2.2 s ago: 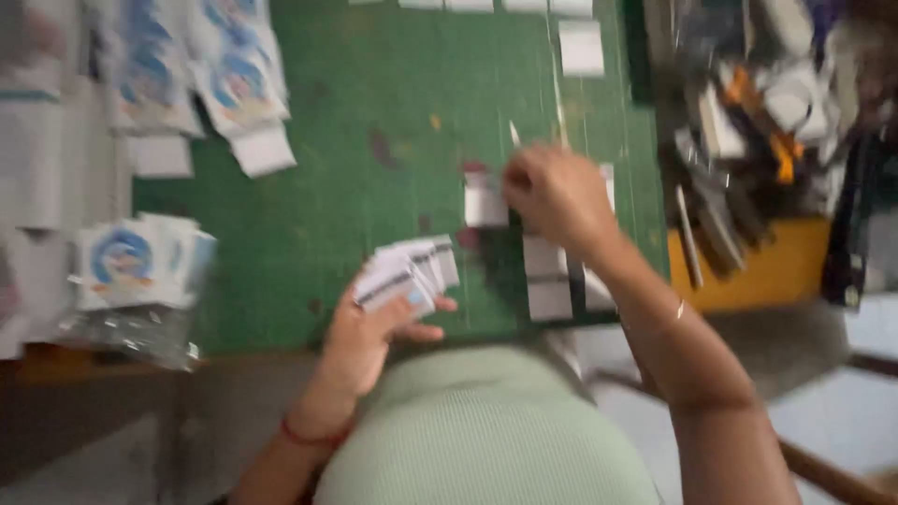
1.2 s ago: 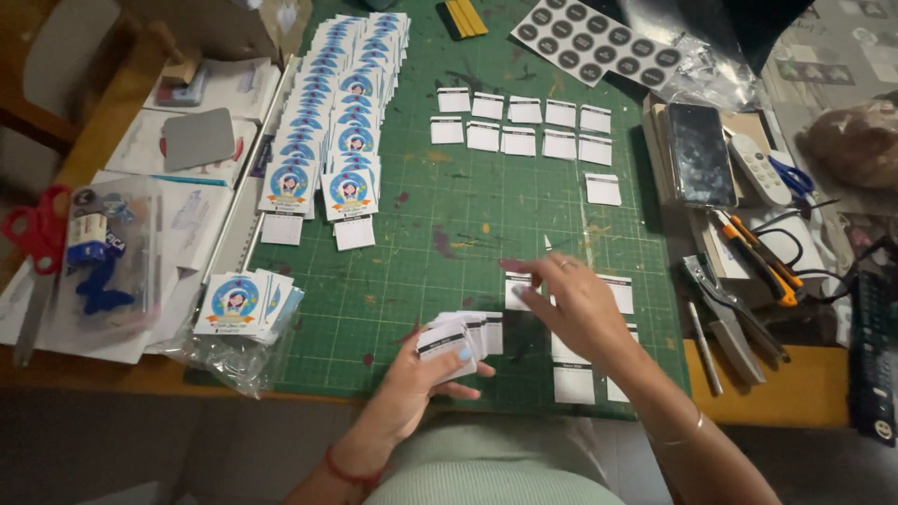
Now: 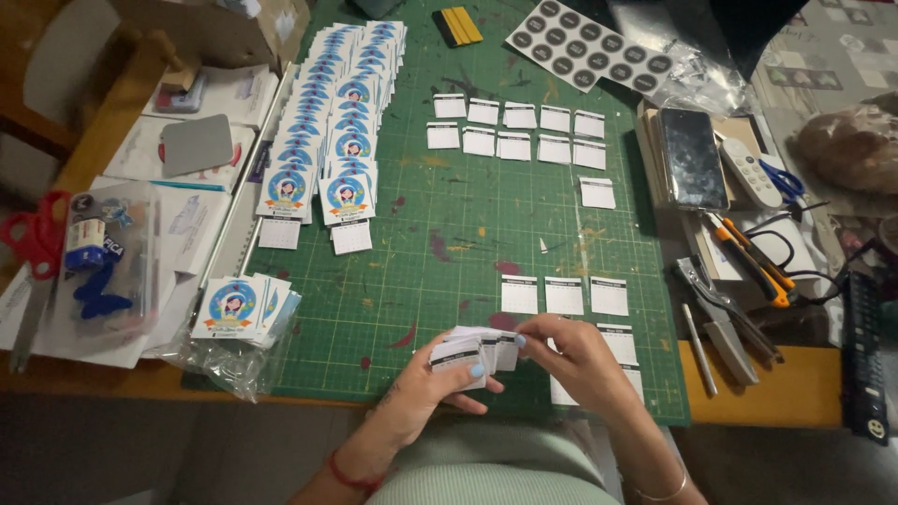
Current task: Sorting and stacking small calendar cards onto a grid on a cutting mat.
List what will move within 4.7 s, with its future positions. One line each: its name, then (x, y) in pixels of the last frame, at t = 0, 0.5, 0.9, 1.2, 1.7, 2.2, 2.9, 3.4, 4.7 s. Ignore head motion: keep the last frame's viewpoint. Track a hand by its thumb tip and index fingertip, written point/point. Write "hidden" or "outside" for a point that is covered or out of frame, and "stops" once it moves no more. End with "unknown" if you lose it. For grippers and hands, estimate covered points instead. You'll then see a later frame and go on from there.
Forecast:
fanned stack of calendar cards: (469, 353) (462, 347) (453, 333) (452, 335) (451, 336) (454, 338) (455, 338) (452, 338) (475, 340)
left hand: (480, 368)/(485, 339) (472, 364)/(475, 334) (462, 350)/(461, 317) (462, 352)/(466, 321) (460, 350)/(468, 321) (464, 355)/(469, 324) (465, 354)/(472, 323) (461, 349)/(469, 322) (488, 357)/(491, 322)
right hand: (522, 341)/(513, 342) (550, 373)/(537, 366) (548, 479)/(517, 464) (538, 469)/(500, 450) (532, 471)/(488, 455) (533, 474)/(488, 455) outside/(494, 452) (522, 471)/(477, 454) (529, 315)/(510, 312)

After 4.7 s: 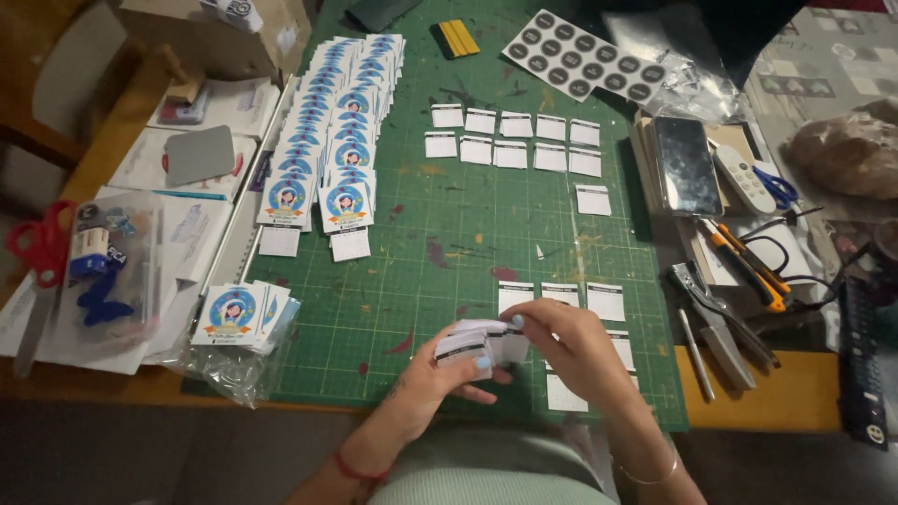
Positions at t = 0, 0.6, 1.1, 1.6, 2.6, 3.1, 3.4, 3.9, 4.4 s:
fanned stack of calendar cards: (473, 345) (460, 339) (426, 333) (420, 340) (472, 345) stops
small white calendar card: (514, 342) (508, 336) (520, 284) (546, 243) (598, 260) stops
left hand: (486, 362)/(489, 327) (472, 354)/(467, 320) (433, 351)/(434, 319) (429, 356)/(428, 323) (483, 360)/(486, 330) stops
right hand: (526, 320)/(506, 317) (525, 327)/(516, 327) (546, 275)/(533, 275) (567, 242)/(563, 232) (611, 247)/(604, 241) (611, 230)/(605, 218) (610, 205)/(606, 187) (602, 205)/(590, 178) (594, 214)/(589, 178)

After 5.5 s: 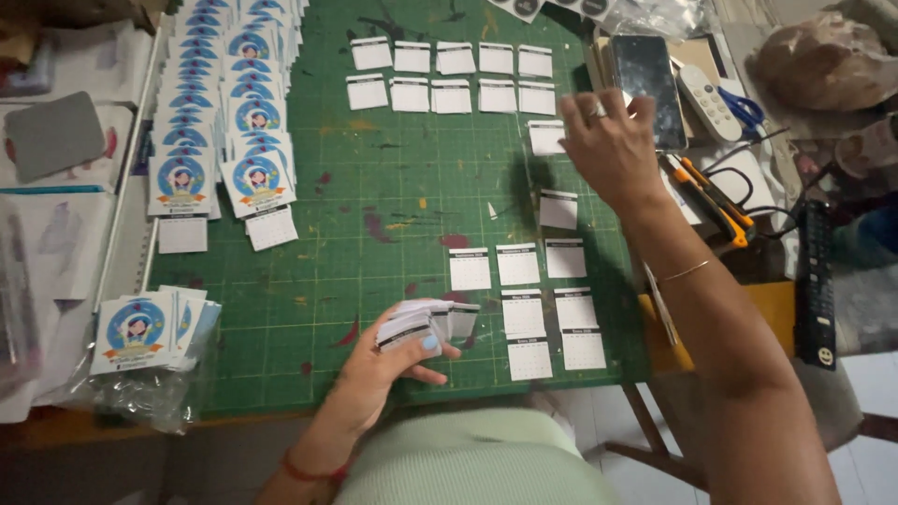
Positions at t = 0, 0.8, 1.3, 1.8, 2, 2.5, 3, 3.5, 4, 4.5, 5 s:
fanned stack of calendar cards: (421, 325) (438, 262) (436, 249) (434, 250) (434, 249) (435, 254) (431, 249) (425, 246) (414, 225) stops
small white calendar card: hidden hidden hidden hidden hidden (477, 257) (485, 239) (498, 217) (527, 198) (507, 202) (504, 209)
left hand: (433, 341)/(437, 304) (449, 281)/(442, 243) (446, 263)/(444, 230) (444, 262)/(442, 232) (445, 263)/(443, 232) (449, 267)/(448, 235) (447, 263)/(446, 229) (439, 258)/(435, 224) (417, 239)/(417, 215) stops
right hand: (565, 143)/(567, 103) (562, 185)/(569, 184) (592, 231)/(552, 208) (594, 220)/(552, 203) (577, 222)/(546, 203) (495, 233)/(484, 235) (498, 231)/(498, 232) (518, 208)/(510, 210) (544, 183)/(537, 179) (521, 185)/(521, 183) (479, 188)/(476, 180)

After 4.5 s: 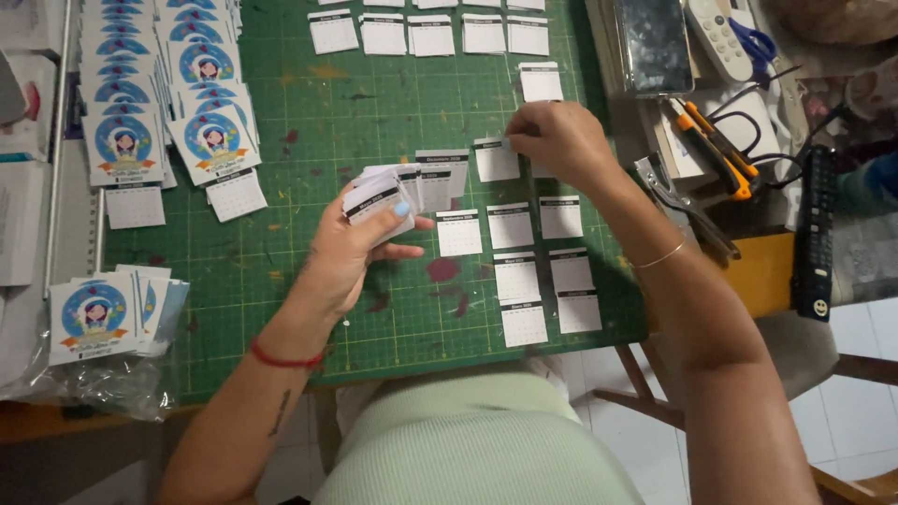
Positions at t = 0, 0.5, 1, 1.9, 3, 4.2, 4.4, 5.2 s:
fanned stack of calendar cards: (397, 191) (397, 193) (356, 178) (347, 183) (282, 170) (288, 183) (309, 192) (581, 382)
small white calendar card: hidden hidden hidden (395, 176) (403, 166) (630, 264) (633, 265) (624, 275)
left hand: (407, 210)/(398, 177) (405, 207)/(402, 176) (373, 187)/(364, 162) (358, 197)/(349, 163) (293, 175)/(287, 153) (309, 186)/(302, 160) (332, 211)/(325, 169) (585, 397)/(613, 378)
right hand: (511, 139)/(511, 137) (467, 145)/(463, 136) (461, 141)/(464, 142) (416, 157)/(410, 150) (423, 141)/(420, 145) (664, 260)/(665, 251) (667, 259)/(666, 248) (655, 274)/(649, 261)

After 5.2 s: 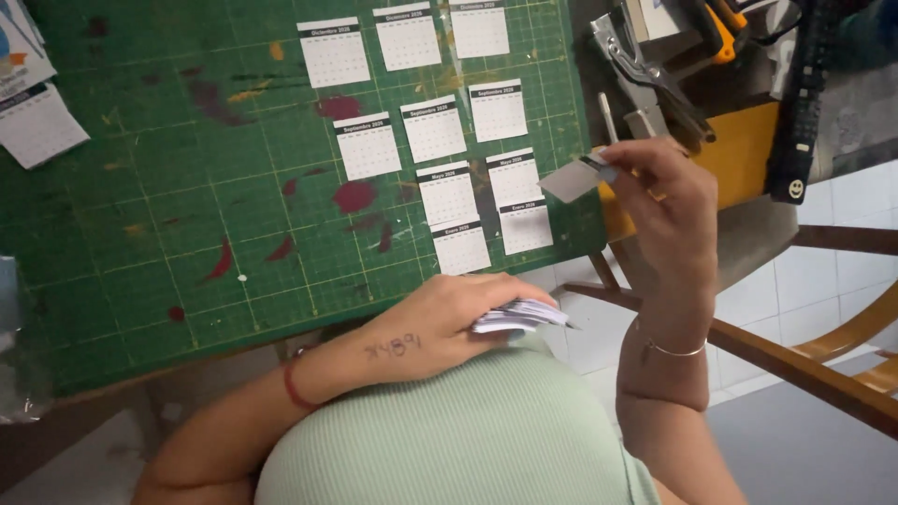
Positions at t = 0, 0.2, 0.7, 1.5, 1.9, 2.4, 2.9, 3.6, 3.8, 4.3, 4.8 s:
fanned stack of calendar cards: (519, 316) (535, 309) (553, 301) (551, 303) (549, 303) (547, 303) (547, 304) (545, 304) (545, 304) (547, 308) (546, 314)
small white calendar card: (575, 177) (573, 163) (563, 135) (561, 160) (560, 148) (556, 159) (558, 168) (551, 169) (540, 177) (520, 192) (513, 189)
left hand: (523, 333)/(556, 307) (536, 326)/(568, 298) (549, 315)/(587, 289) (544, 316)/(584, 290) (544, 316)/(584, 290) (542, 314)/(582, 290) (547, 313)/(584, 291) (549, 313)/(578, 294) (550, 315)/(579, 294) (544, 319)/(579, 297) (545, 323)/(581, 303)
right hand: (612, 172)/(604, 156) (618, 158)/(603, 143) (610, 124)/(591, 108) (603, 154)/(588, 136) (603, 144)/(585, 125) (598, 151)/(581, 136) (593, 160)/(579, 146) (586, 161)/(574, 149) (576, 167)/(563, 158) (537, 176)/(523, 165) (536, 177)/(529, 154)

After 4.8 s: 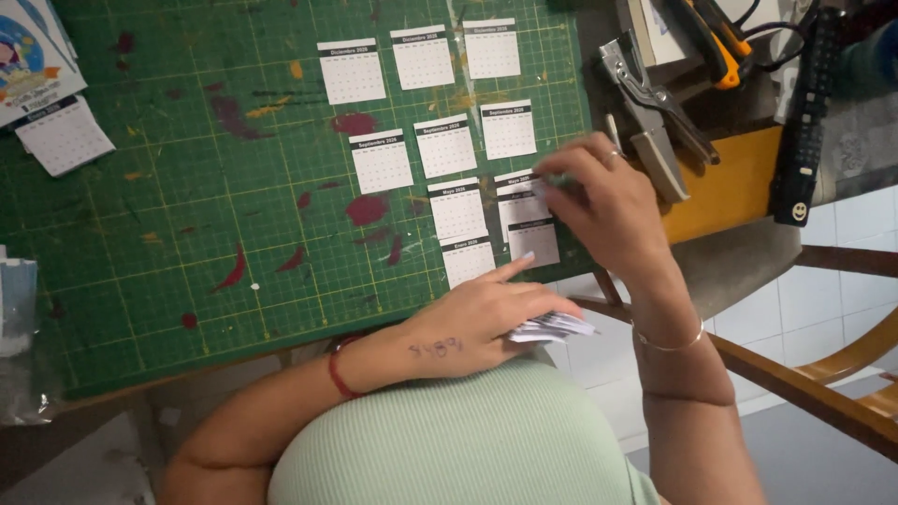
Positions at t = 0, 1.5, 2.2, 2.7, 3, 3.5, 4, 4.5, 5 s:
fanned stack of calendar cards: (550, 328) (377, 288) (330, 284) (340, 282) stops
small white calendar card: hidden (489, 251) (567, 134) (567, 111) (568, 108) (564, 113) (563, 120) (557, 130) (521, 177)
left hand: (549, 337)/(584, 318) (403, 312)/(401, 256) (351, 305)/(355, 256) (362, 305)/(368, 255) (368, 305)/(372, 256) (370, 304)/(373, 256) (370, 300)/(374, 254) (375, 303)/(370, 248) (379, 304)/(370, 247)
right hand: (542, 193)/(536, 171) (525, 243)/(500, 212) (598, 113)/(591, 101) (600, 95)/(586, 77) (601, 94)/(588, 74) (600, 100)/(585, 79) (598, 106)/(584, 88) (597, 116)/(581, 100) (540, 184)/(533, 187)

